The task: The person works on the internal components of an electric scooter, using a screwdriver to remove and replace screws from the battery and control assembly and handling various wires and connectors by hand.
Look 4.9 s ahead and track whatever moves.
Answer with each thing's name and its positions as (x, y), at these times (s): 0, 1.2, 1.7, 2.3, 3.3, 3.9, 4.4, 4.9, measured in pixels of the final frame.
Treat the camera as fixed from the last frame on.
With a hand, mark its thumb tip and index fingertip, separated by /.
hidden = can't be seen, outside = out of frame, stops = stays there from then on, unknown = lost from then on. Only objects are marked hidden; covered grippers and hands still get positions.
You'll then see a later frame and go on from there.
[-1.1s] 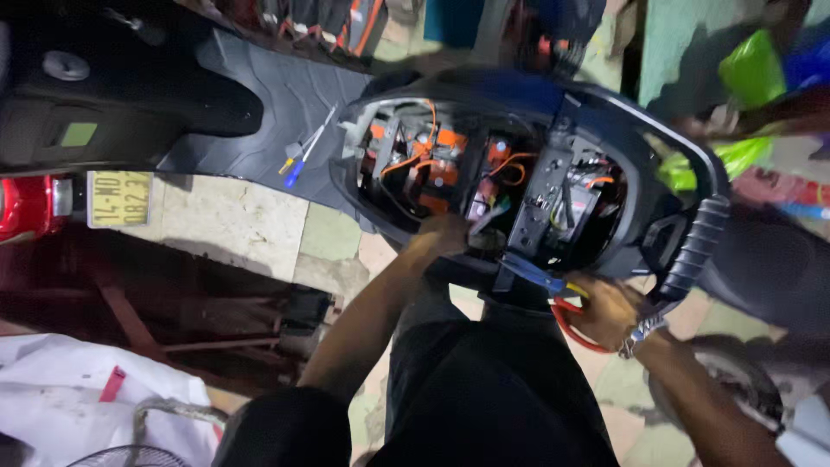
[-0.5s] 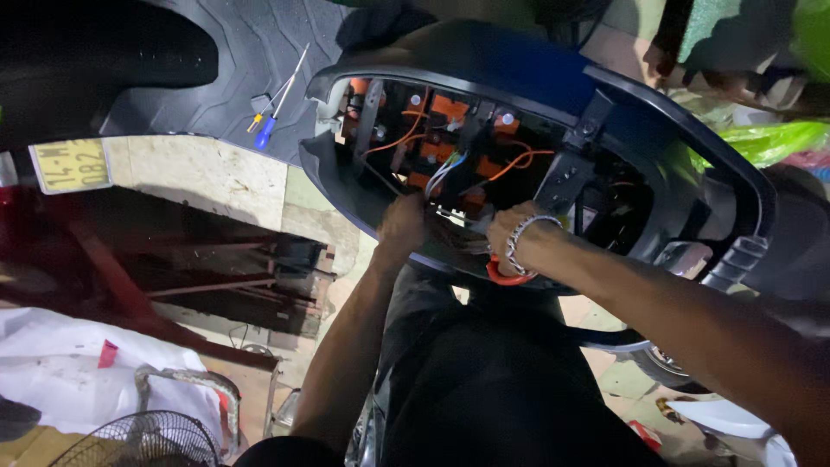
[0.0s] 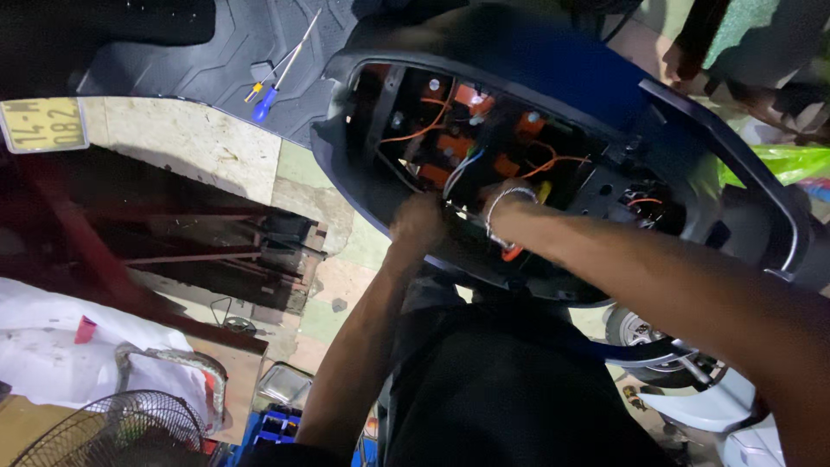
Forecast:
scissors with red and yellow handles: (511, 236) (510, 231) (503, 241) (501, 248) (486, 264) (506, 279) (464, 313) (241, 223)
wire bundle with white connector: (458, 175) (472, 178) (477, 176) (477, 176) (469, 175) (451, 178) (438, 181) (344, 174)
left hand: (444, 215)/(438, 204) (453, 213)/(452, 209) (459, 210)/(452, 204) (456, 212)/(453, 206) (453, 203)/(448, 199) (434, 211)/(427, 203) (417, 202)/(410, 184) (310, 247)/(293, 225)
right hand: (502, 241)/(504, 234) (526, 241)/(532, 237) (498, 256)/(503, 258) (496, 261)/(502, 262) (493, 268)/(503, 265) (511, 283)/(527, 266) (463, 304)/(485, 286) (289, 271)/(296, 235)

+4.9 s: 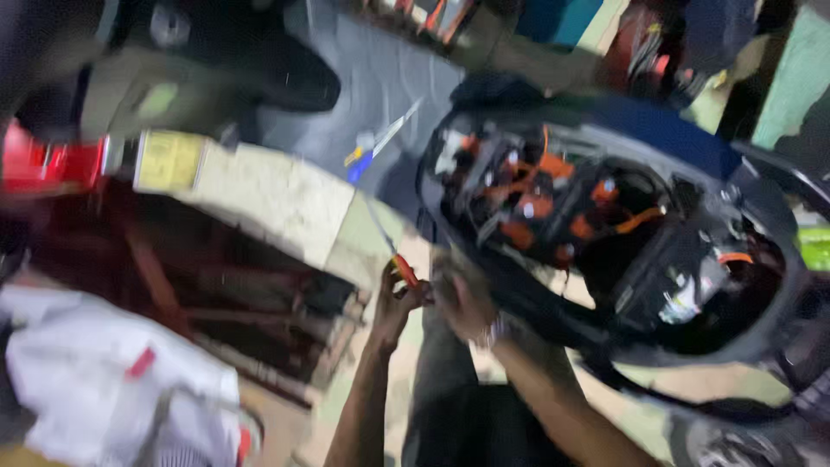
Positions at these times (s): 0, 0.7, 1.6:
scissors with red and yellow handles: (396, 257) (413, 166) (413, 166)
left hand: (431, 287)/(410, 263) (466, 262)/(470, 261) (556, 418)/(562, 396)
right hand: (429, 309)/(436, 274) (540, 336)/(544, 336) (564, 401)/(565, 393)

